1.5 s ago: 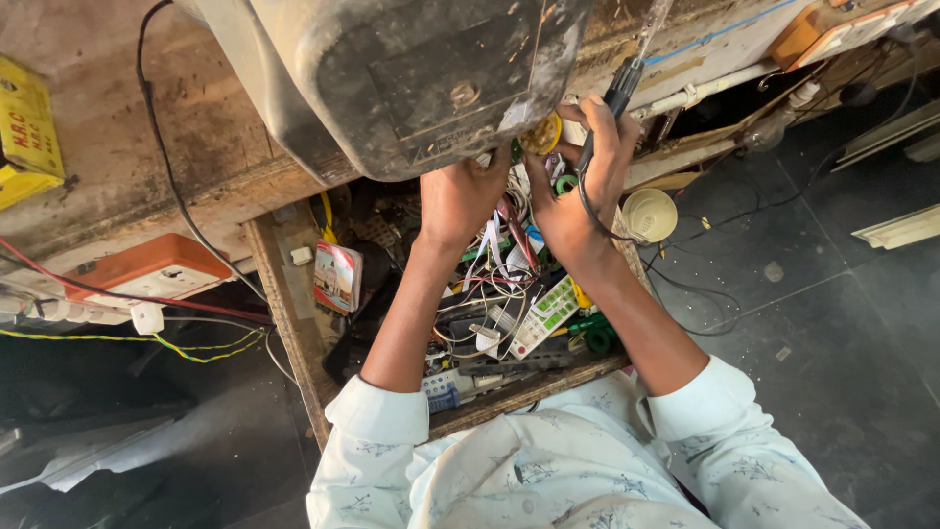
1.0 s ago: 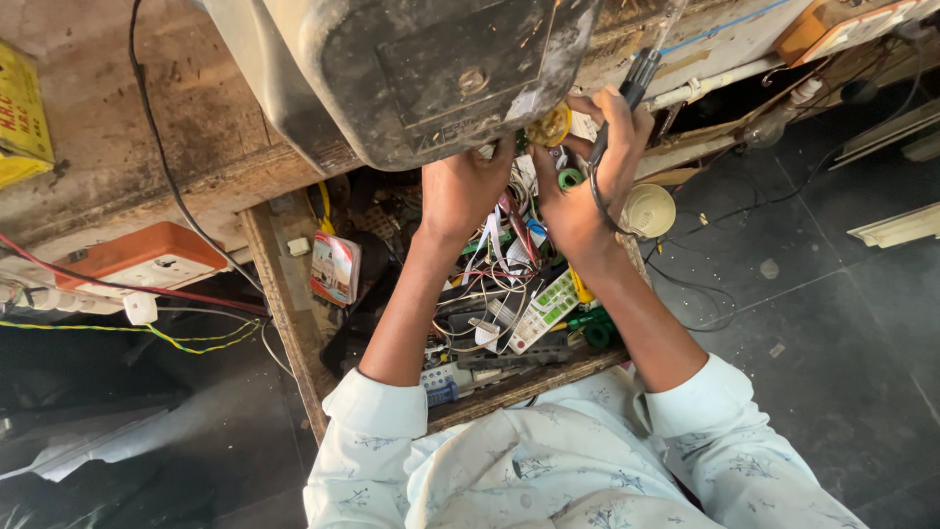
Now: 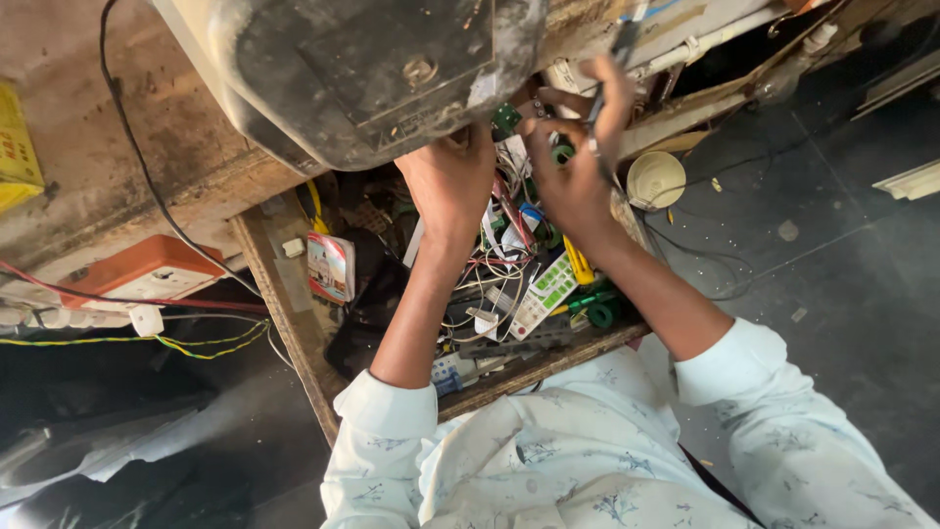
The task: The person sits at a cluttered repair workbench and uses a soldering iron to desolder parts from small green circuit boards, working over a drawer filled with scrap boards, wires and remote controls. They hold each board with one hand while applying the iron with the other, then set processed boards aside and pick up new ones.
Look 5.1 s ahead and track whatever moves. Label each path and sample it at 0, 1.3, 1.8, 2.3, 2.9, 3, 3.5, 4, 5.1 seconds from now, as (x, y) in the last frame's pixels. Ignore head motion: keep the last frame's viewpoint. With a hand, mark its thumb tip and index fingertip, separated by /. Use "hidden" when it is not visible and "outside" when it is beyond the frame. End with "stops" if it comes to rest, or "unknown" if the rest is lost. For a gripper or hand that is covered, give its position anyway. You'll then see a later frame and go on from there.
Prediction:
black-handled soldering iron: (623, 44) (645, 24) (654, 17) (652, 14) (660, 16) (661, 14) (677, 12) (675, 19) (671, 114)
small green circuit board with wires: (505, 119) (513, 117) (520, 112) (523, 113) (530, 107) (530, 107) (534, 102) (533, 103) (548, 92)
left hand: (478, 113)/(464, 109) (486, 110)/(450, 92) (493, 107)/(462, 83) (495, 102)/(462, 85) (486, 106)/(486, 103) (485, 105)/(484, 101) (495, 97)/(500, 90) (499, 102)/(496, 89) (515, 95)/(502, 91)
right hand: (535, 118)/(602, 59) (531, 113)/(621, 49) (531, 103)/(634, 40) (533, 104)/(639, 38) (536, 101)/(645, 37) (536, 100)/(644, 37) (546, 93)/(653, 40) (543, 96)/(647, 45) (736, 126)/(722, 102)

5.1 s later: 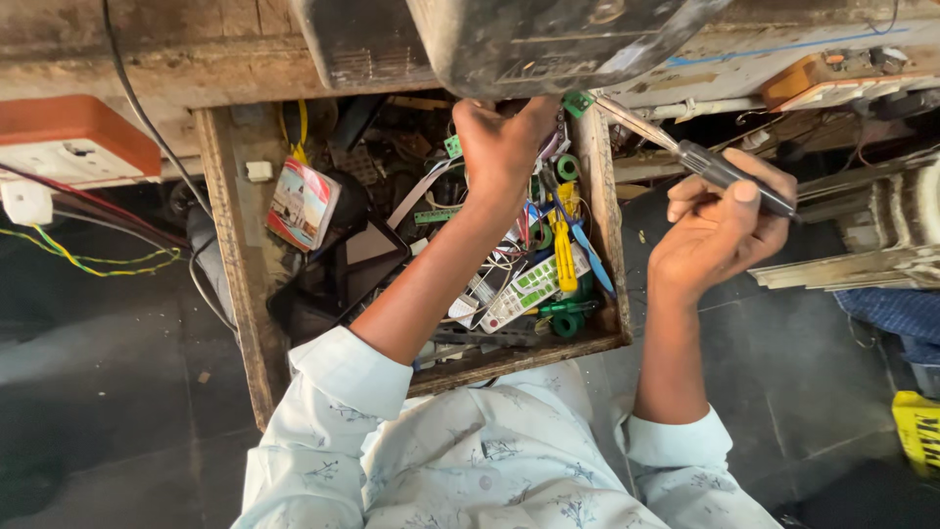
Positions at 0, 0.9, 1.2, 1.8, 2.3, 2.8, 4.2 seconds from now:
black-handled soldering iron: (698, 159) (683, 151) (681, 151) (680, 152) (676, 153) (671, 159) outside
left hand: (547, 93)/(533, 85) (561, 87)/(555, 79) (560, 87)/(555, 81) (559, 85)/(558, 80) (560, 85)/(558, 82) (557, 86)/(556, 81) (534, 108)/(499, 64)
right hand: (755, 186)/(741, 162) (728, 176)/(716, 155) (727, 177)/(713, 155) (728, 174)/(719, 154) (723, 179)/(716, 160) (711, 190)/(710, 163) outside

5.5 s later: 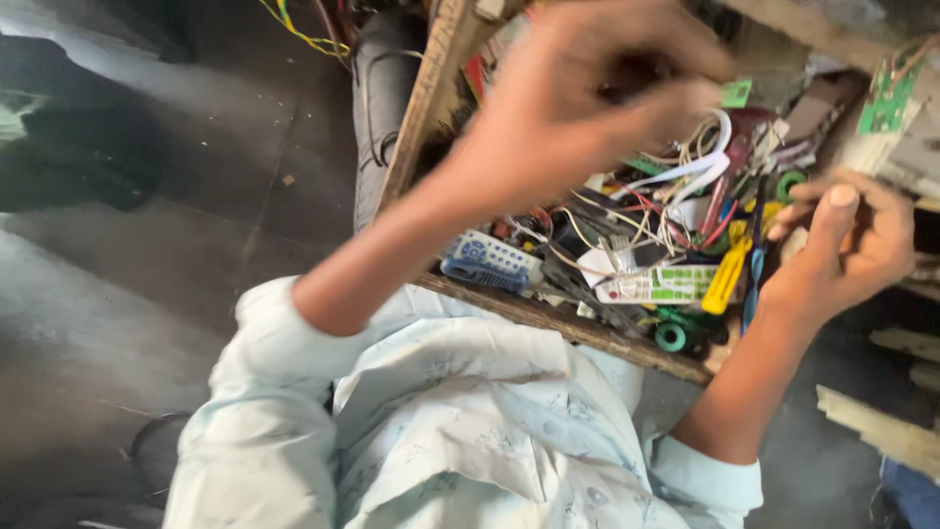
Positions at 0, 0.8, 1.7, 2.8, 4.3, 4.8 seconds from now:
grey power cord with plug: (367, 103) (403, 70) (394, 63) (321, 51) (365, 38) outside
left hand: (662, 106)/(672, 85) (400, 212)/(390, 176) (389, 191)/(387, 170) (374, 162)/(382, 128) outside unknown
right hand: (839, 194)/(828, 189) (785, 181)/(785, 171) (745, 215)/(745, 201) (400, 193)/(409, 157) (397, 227)/(393, 210) (395, 225)/(390, 210)

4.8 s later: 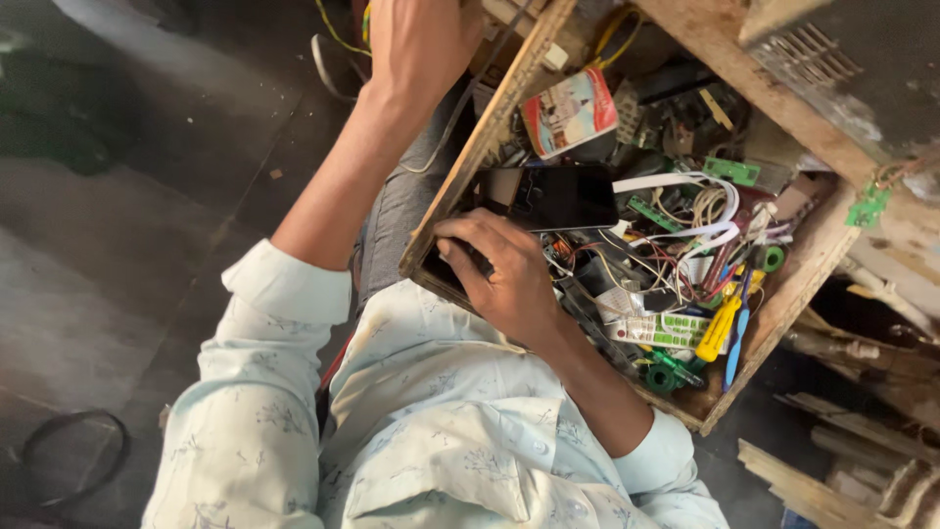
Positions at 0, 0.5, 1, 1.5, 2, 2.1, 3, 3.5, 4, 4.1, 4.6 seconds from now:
grey power cord with plug: (543, 7) outside stops
grey AV cable with red and white plugs: hidden hidden (352, 93) (191, 156) (234, 143) (246, 140) (520, 55) (629, 320) (590, 326) (615, 324) (650, 366)
right hand: (442, 245)/(441, 230) (440, 251)/(438, 237) (435, 259)/(429, 245) (403, 284)/(401, 247) (390, 365)/(356, 333) (391, 380)/(363, 358) outside/(668, 487) (668, 360)/(673, 277) (690, 319)/(701, 314) (784, 306)/(792, 304) outside

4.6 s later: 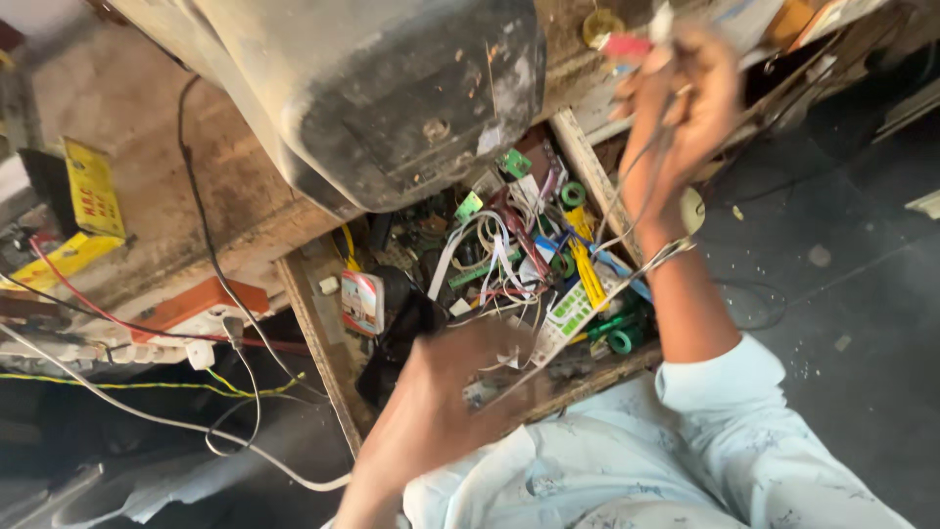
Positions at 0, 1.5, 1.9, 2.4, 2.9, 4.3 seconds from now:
grey AV cable with red and white plugs: (477, 411) (486, 416) (485, 418) (505, 404) stops
left hand: (521, 378)/(520, 341) (470, 169)/(443, 150) (493, 169)/(464, 145) (504, 161)/(475, 133) (504, 159)/(487, 134) (495, 163)/(494, 146)
right hand: (661, 61)/(674, 36) (539, 153)/(546, 130) (541, 151)/(549, 126) (555, 129)/(561, 103) (578, 120)/(579, 100) (548, 126)/(548, 127)

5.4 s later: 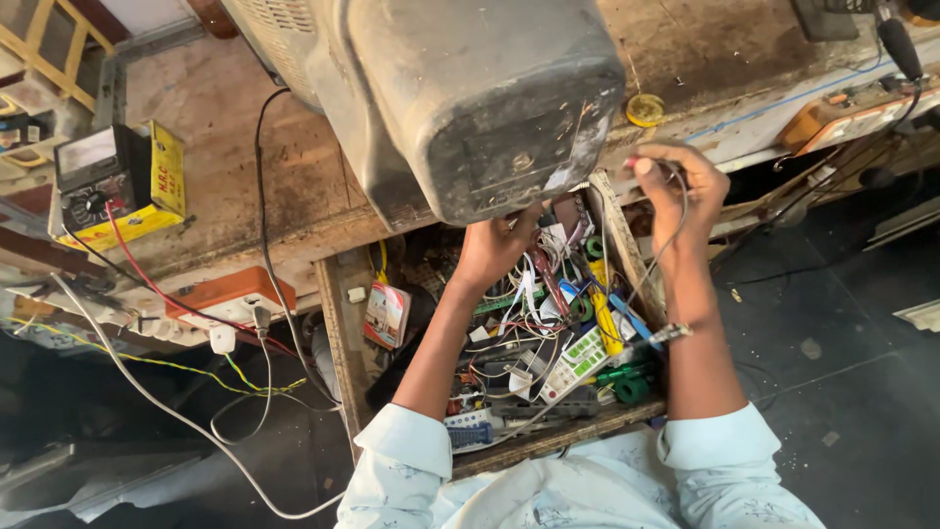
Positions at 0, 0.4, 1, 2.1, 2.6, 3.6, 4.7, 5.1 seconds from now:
left hand: (539, 207)/(535, 186) (533, 209)/(531, 191) (537, 210)/(536, 192) (539, 215)/(539, 194) (536, 218)/(541, 200) (527, 208)/(516, 190) (517, 218)/(511, 212) (516, 220)/(510, 214)
right hand: (633, 160)/(635, 153) (593, 189)/(597, 177) (582, 194)/(586, 185) (568, 197)/(580, 188) (594, 212)/(586, 190) (565, 215)/(562, 206) (537, 193)/(533, 187) (524, 193)/(546, 191)

